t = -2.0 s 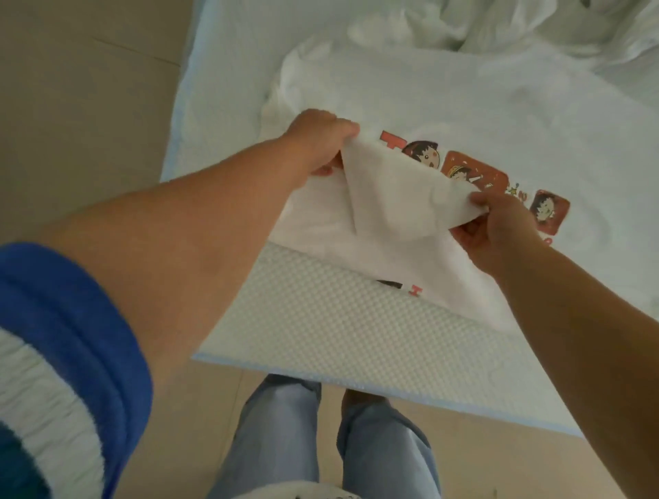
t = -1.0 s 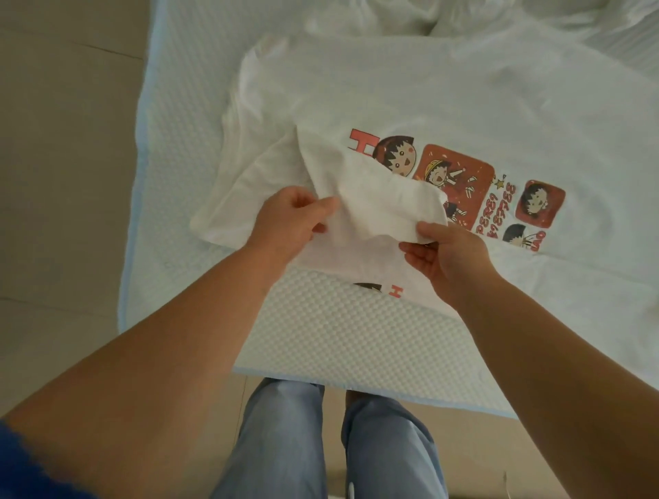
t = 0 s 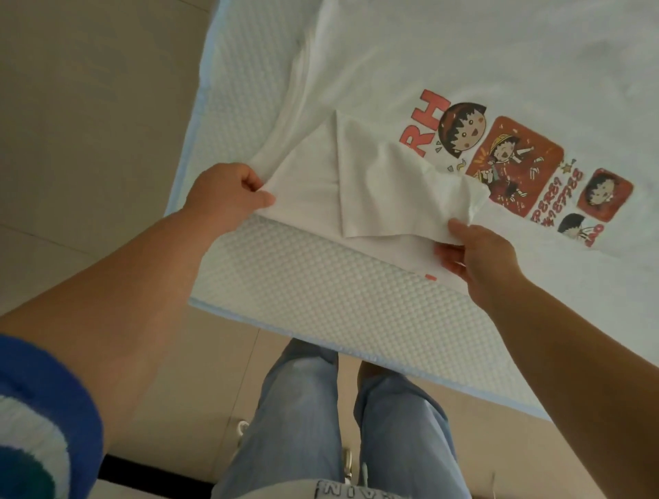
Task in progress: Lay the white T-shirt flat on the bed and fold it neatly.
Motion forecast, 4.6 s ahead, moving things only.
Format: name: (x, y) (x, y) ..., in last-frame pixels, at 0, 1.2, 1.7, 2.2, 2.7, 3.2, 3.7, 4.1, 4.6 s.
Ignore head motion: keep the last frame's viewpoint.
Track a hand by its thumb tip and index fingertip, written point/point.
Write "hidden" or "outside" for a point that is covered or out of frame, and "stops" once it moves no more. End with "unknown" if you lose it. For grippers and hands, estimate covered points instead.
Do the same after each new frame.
white T-shirt with cartoon print: (515, 170) (537, 170) (539, 172) (539, 165) (538, 161) (546, 147) (531, 169) (545, 151) (550, 143)
left hand: (274, 198)/(262, 194) (343, 174)/(345, 174) (339, 153)/(330, 165) (340, 152)/(322, 126) (362, 122)/(357, 116) (372, 179)/(363, 114) outside outside outside
right hand: (449, 218)/(449, 225) (447, 223)/(442, 206) (465, 194)/(469, 193) (451, 183)/(453, 171) (426, 201)/(423, 177) (421, 211)/(448, 160) outside outside outside

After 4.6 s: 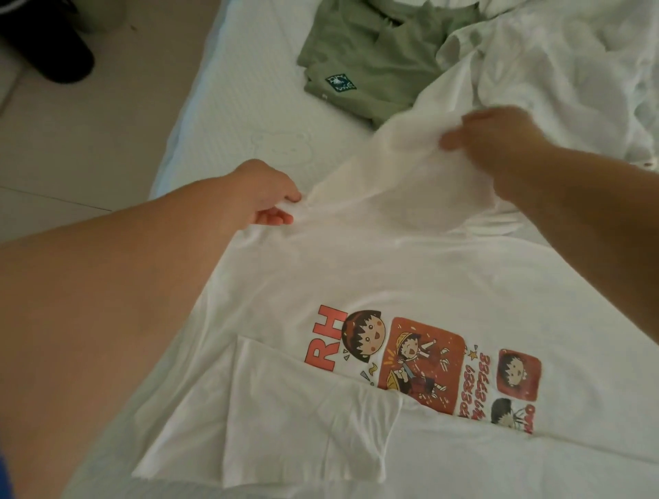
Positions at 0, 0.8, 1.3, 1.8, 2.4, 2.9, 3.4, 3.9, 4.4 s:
white T-shirt with cartoon print: (438, 355) (446, 413) (447, 406) (445, 401) (445, 400) (457, 415) (437, 399) (442, 404) (457, 418)
left hand: (299, 195)/(293, 191) (268, 364)/(246, 366) (266, 244)/(259, 247) (243, 243)/(243, 257) (248, 228)/(250, 241) (320, 343)/(314, 330) (469, 380)/(456, 349) (449, 361)/(450, 350) (468, 407)/(459, 404)
right hand: (435, 135)/(447, 123) (331, 431)/(340, 400) (414, 361)/(417, 367) (416, 369)/(417, 373) (417, 365)/(417, 368) (486, 401)/(486, 409) (597, 365)/(594, 350) (626, 299)/(612, 286) outside

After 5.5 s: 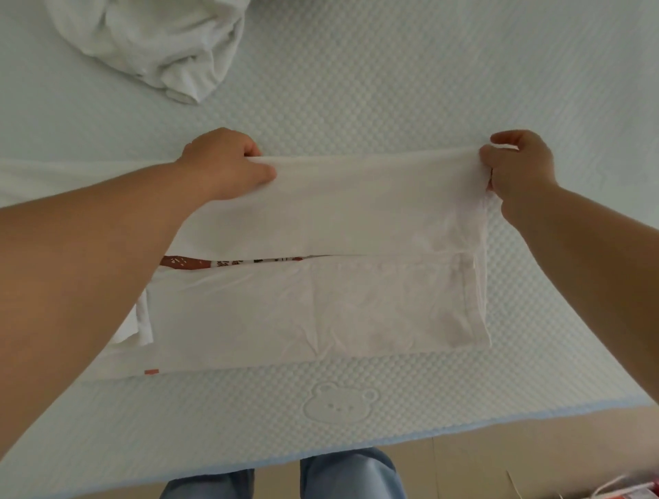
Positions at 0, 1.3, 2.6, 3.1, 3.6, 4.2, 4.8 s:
white T-shirt with cartoon print: (196, 262) (212, 261) (230, 257) (226, 256) (199, 264) (172, 267) (102, 274)
left hand: (275, 164)/(263, 160) (299, 291)/(303, 260) (436, 254)/(431, 257) (444, 256)/(433, 256) (239, 298)/(240, 295) (19, 319)/outside outside
right hand: (482, 148)/(488, 135) (487, 298)/(489, 302) (465, 305)/(473, 304) (475, 330)/(483, 343) (313, 303)/(315, 291) (127, 294)/(140, 288) (76, 313)/(81, 309)

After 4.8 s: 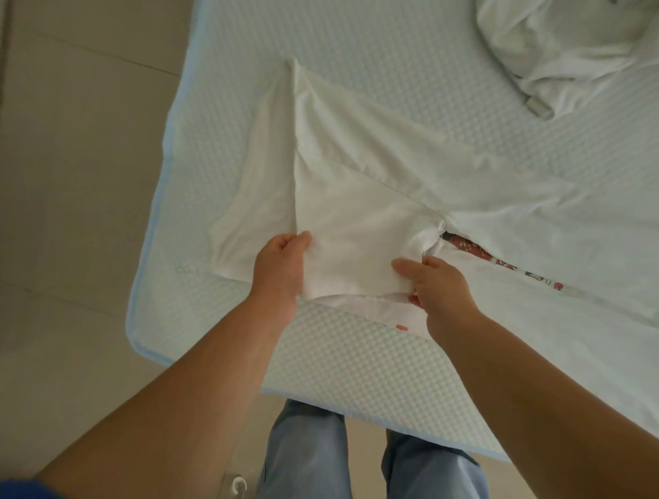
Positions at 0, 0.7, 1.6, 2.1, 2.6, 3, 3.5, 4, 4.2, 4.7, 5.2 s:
white T-shirt with cartoon print: (474, 247) (485, 248) (460, 241) (446, 240) (435, 233) (434, 236) (442, 241) (415, 248) (416, 248) (391, 247) (416, 244)
left hand: (308, 233)/(310, 242) (324, 128)/(326, 141) (297, 150)/(295, 148) (301, 60)/(286, 85) (279, 52)/(287, 85) (281, 51)/(285, 71) (213, 195)/(214, 195) (225, 259)/(202, 256) (240, 261)/(229, 271) (213, 259)/(202, 262) (285, 97)/(274, 128)
right hand: (392, 260)/(399, 259) (447, 192)/(450, 185) (423, 170)/(440, 154) (303, 88)/(315, 92) (281, 81)/(286, 80) (288, 63)/(298, 77) (271, 69)/(289, 84) (276, 82)/(280, 70) (275, 79)/(281, 68) (248, 67)/(246, 43) (289, 188)/(303, 162)

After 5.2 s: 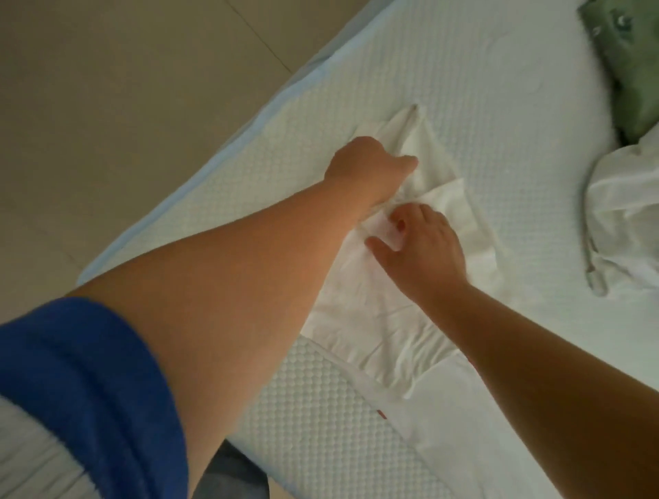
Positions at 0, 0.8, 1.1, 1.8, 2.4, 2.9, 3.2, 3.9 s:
white T-shirt with cartoon print: (474, 360) (482, 355) (483, 356) (489, 357) (493, 356) (488, 356) (488, 357) (498, 372)
left hand: (417, 154)/(389, 174) (413, 131)/(403, 116) (407, 112)/(399, 121) (451, 111)/(422, 98) (428, 113)/(426, 117) (395, 102)/(410, 102) (393, 96)/(397, 95) (397, 186)/(407, 142)
right hand: (368, 235)/(390, 216) (367, 245)/(367, 233) (366, 243)/(366, 234) (366, 244)/(368, 230) (366, 243)/(367, 239) (368, 242)/(366, 240) (368, 243)/(364, 237) (421, 271)/(449, 237)

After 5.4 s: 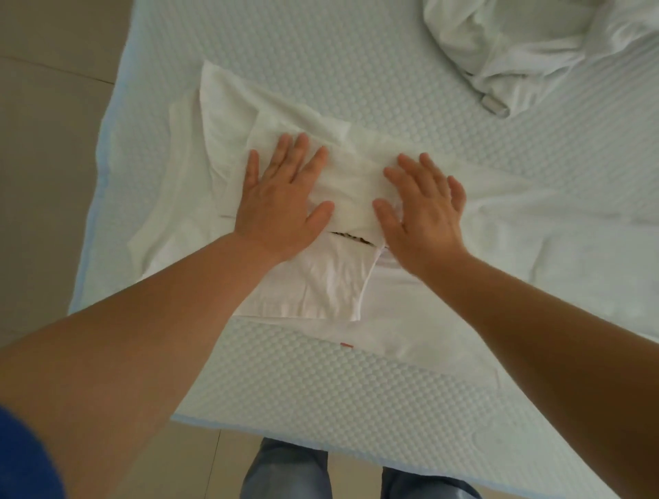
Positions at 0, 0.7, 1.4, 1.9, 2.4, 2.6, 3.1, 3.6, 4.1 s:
white T-shirt with cartoon print: (427, 262) (424, 260) (432, 263) (459, 271) (351, 227) (333, 226) (339, 228) (353, 240) (354, 240)
left hand: (331, 201)/(320, 145) (405, 249)/(402, 193) (461, 290)/(458, 259) (476, 277)/(469, 255) (339, 198)/(359, 228) (365, 221)/(360, 221) (364, 231)/(363, 231) (375, 297)/(359, 277) (414, 294)/(404, 240)
right hand: (375, 197)/(387, 162) (542, 289)/(571, 263) outside outside (343, 246)/(382, 201) (409, 267)/(440, 236) (511, 295)/(500, 300) (484, 361)/(486, 356) (525, 288)/(525, 285)

